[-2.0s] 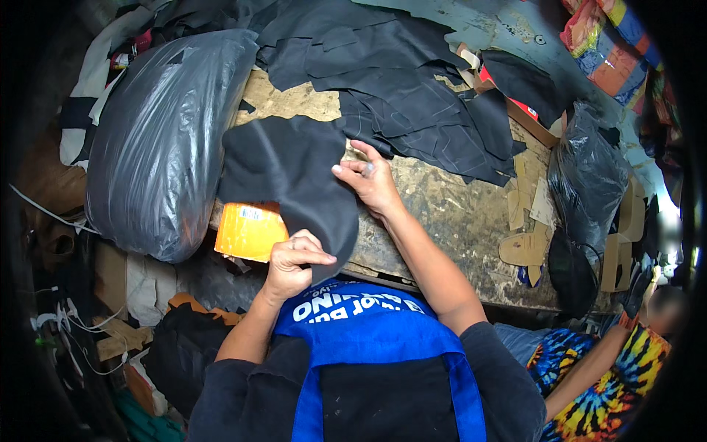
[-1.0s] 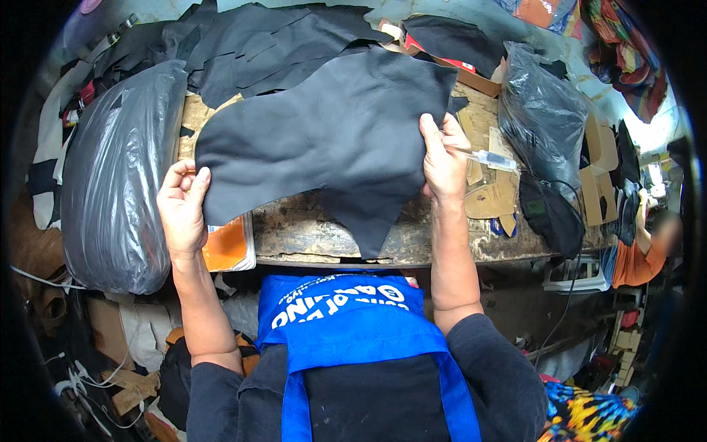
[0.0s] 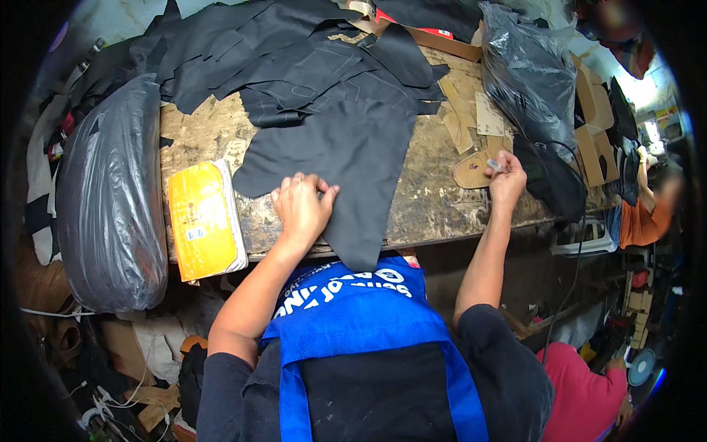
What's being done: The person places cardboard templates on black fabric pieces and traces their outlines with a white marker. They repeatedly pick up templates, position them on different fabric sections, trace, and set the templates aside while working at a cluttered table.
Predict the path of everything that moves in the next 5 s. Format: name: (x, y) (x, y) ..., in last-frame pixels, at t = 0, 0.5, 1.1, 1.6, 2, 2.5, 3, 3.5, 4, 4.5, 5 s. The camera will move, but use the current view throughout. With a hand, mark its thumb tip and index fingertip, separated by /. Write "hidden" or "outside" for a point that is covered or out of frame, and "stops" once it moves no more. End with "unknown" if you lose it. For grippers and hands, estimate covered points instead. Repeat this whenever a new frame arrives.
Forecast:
large black fabric piece: (342, 166) (337, 150) (336, 159) (303, 152) stops
white marker pen: (496, 166) (475, 129) (510, 108) (380, 199) (346, 209) (364, 192) (308, 173) (262, 198) (272, 188) (282, 166) (306, 152)
winged cardboard template: (457, 113) (457, 113) (485, 85) (317, 194) (300, 199) (303, 198) (303, 201) (307, 198) (316, 194) (303, 203) (288, 204)
left hand: (334, 189)/(317, 189) (304, 135)/(291, 103) (286, 222)/(268, 198) (285, 225)/(273, 206) (326, 241)/(316, 209) (334, 242)/(322, 208) (338, 243)/(323, 209) (335, 240)/(324, 208) (338, 243)/(327, 210) (339, 247)/(322, 212) (336, 245)/(320, 205)
right hand: (498, 152)/(497, 153) (480, 125)/(488, 130) (492, 109)/(496, 105) (351, 179)/(353, 168) (330, 186)/(332, 172) (347, 150)/(350, 138) (278, 205)/(277, 202) (252, 226)/(256, 219) (259, 206)/(261, 203) (271, 189)/(274, 186) (289, 172)/(292, 170)

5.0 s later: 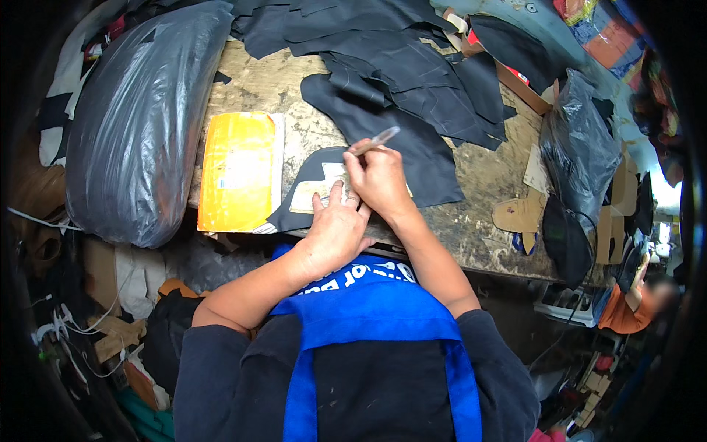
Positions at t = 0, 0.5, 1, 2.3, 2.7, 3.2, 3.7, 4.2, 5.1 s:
large black fabric piece: (404, 144) (404, 144) (404, 144) (404, 144) (404, 144) (404, 144) (404, 144) (407, 162) (439, 157)
white marker pen: (373, 143) (409, 148) (438, 171) (376, 203) (384, 209) (428, 208) (445, 228) (480, 192) (387, 187)
winged cardboard template: (335, 186) (346, 180) (350, 181) (352, 193) (348, 191) (306, 144) (302, 86) (319, 96) (306, 147)
left hand: (368, 240)/(366, 197) (363, 243)/(368, 196) (360, 235)/(366, 197) (384, 174)/(361, 182) (387, 172)/(362, 180) (309, 153)/(290, 135) (307, 89)/(300, 84) (324, 84)/(320, 84) (307, 135)/(308, 131)
right hand: (350, 155)/(353, 154) (380, 151)/(382, 153) (408, 169)/(409, 173) (351, 210)/(352, 209) (362, 200)/(365, 198) (398, 195)/(397, 198) (440, 185)/(446, 182) (464, 172)/(481, 164) (367, 168)/(370, 158)

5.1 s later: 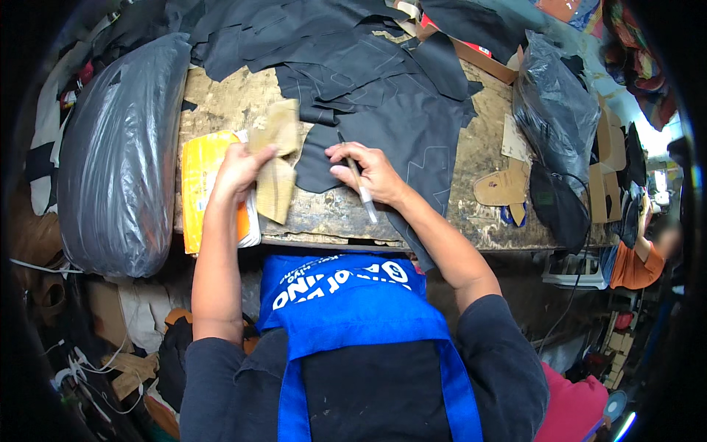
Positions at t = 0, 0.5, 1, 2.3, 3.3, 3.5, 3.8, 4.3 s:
white marker pen: (359, 182) (467, 205) (537, 178) (422, 135) (336, 123) (329, 118) (359, 111) (377, 117)
winged cardboard template: (276, 158) (369, 180) (491, 103) (342, 161) (335, 167) (336, 167) (332, 163) (337, 156)
left hand: (274, 146)/(275, 143) (318, 172)/(298, 150) (335, 169)/(304, 127) (394, 216)/(361, 167) (392, 216)/(370, 173) (392, 218)/(369, 174) (391, 212)/(366, 168) (391, 207)/(366, 164)
right hand: (336, 167)/(337, 157) (410, 174)/(422, 159) (514, 135)/(520, 126) (383, 129)/(377, 118) (316, 146)/(323, 151) (310, 137)/(315, 139) (335, 126)/(339, 126) (357, 120)/(361, 120)

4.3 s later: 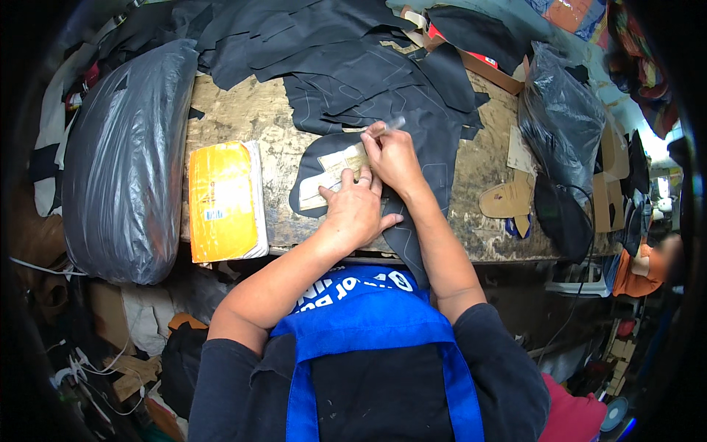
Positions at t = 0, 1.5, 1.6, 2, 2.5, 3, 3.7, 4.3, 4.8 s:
large black fabric piece: (429, 152) (429, 152) (429, 152) (429, 152) (429, 152) (429, 152) (429, 152) (419, 159) (411, 161)
white marker pen: (384, 129) (364, 197) (366, 195) (370, 172) (448, 161) (428, 176) (521, 225) (560, 249) (562, 254)
winged cardboard template: (345, 168) (353, 181) (353, 182) (351, 179) (362, 169) (311, 162) (452, 213) (519, 232) (529, 228)
left hand: (397, 220)/(374, 176) (388, 150)/(373, 173) (388, 150)/(373, 173) (386, 134)/(365, 170) (358, 182)/(339, 146) (313, 174)/(280, 160) (330, 176)/(296, 147) (324, 178)/(299, 154) (314, 165)/(302, 162)
right hand: (365, 133)/(369, 132) (332, 207)/(334, 205) (337, 205)/(339, 204) (353, 183)/(356, 183) (409, 156)/(404, 162) (393, 172)/(394, 172) (480, 201)/(495, 187) (542, 220)/(551, 216) (552, 220)/(557, 220)

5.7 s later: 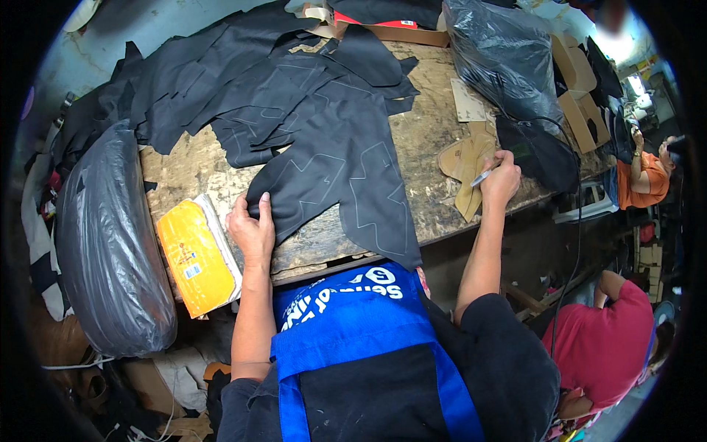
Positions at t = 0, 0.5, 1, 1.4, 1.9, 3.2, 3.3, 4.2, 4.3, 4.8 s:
large black fabric piece: (342, 160) (342, 160) (342, 160) (342, 160) (342, 160) (342, 160) (342, 160) (308, 176) (307, 174) (257, 183)
white marker pen: (485, 175) (487, 171) (515, 178) (574, 183) (542, 169) (473, 201) (483, 154) (357, 121) (358, 119) (435, 71)
winged cardboard template: (473, 175) (483, 172) (509, 170) (550, 175) (509, 161) (465, 168) stops
rounded cardboard template: (453, 161) (456, 159) (480, 156) (523, 181) (490, 186) (453, 195) stops
white L-shaped cardboard template: (468, 102) (468, 102) (468, 102) (468, 102) (468, 102) (432, 161) stops
narrow cardboard strip template: hidden hidden hidden hidden hidden hidden hidden (346, 105) (340, 110) (374, 82)
left hand: (265, 195)/(255, 195) (267, 195)/(256, 195) (267, 195)/(257, 195) (262, 196)/(254, 194) (259, 196)/(251, 193) (258, 196)/(250, 192) (259, 196)/(250, 193) (231, 219)/(228, 206) (225, 217)/(222, 204) (138, 242)/(131, 220)
right hand: (487, 159)/(497, 154) (481, 162)/(501, 153) (513, 156)/(530, 152) (555, 158)/(570, 156) (513, 146)/(525, 136) (455, 167)/(458, 162) (469, 136)/(474, 133) (340, 128)/(346, 94) (333, 123)/(338, 107) (340, 81)/(336, 81)

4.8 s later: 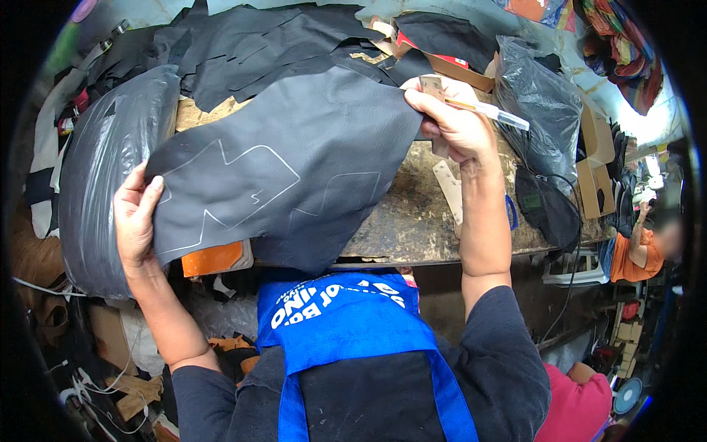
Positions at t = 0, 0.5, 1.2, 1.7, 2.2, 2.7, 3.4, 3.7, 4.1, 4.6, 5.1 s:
large black fabric piece: (304, 160) (272, 187) (254, 202) (246, 189) stops
white marker pen: (486, 110) (498, 168) (340, 118) (339, 126) (356, 98) (461, 109) (440, 172) (381, 181) (445, 222) (504, 186) (493, 229)
white L-shaped cardboard template: (449, 188) (449, 188) (449, 188) (449, 188) (449, 188) (449, 188) (449, 188) (449, 188) (452, 186) (506, 157) (487, 184)
narrow cardboard strip template: (434, 105) (433, 133) (350, 96) (343, 103) (364, 81) (422, 97) (426, 158) (357, 186) (350, 183) (330, 167) (324, 162)
small triangular black fabric piece: hidden hidden (370, 80) (349, 79) (326, 96) (388, 106) (362, 198) (372, 200) stops
bunch of black fabric pieces: (265, 50) (265, 50) (265, 50) (266, 59) (239, 51) (255, 62) stops
left hand: (159, 181)/(159, 158) (111, 204)/(106, 175) (276, 159)/(272, 145) (296, 92)/(286, 79) (234, 56)/(226, 60) (291, 90)/(265, 51) (326, 198)/(307, 161) (331, 196)/(328, 173) (360, 201)/(337, 169) (328, 189)/(323, 164) (321, 184)/(313, 158)
right hand: (407, 95)/(402, 94) (403, 144)/(397, 136) (339, 103)/(351, 92) (336, 109)/(343, 96) (368, 87)/(369, 79) (401, 104)/(398, 97) (413, 159)/(422, 144) (357, 164)/(374, 142) (438, 205)/(465, 187) (517, 169)/(520, 160) (495, 215)/(500, 193)

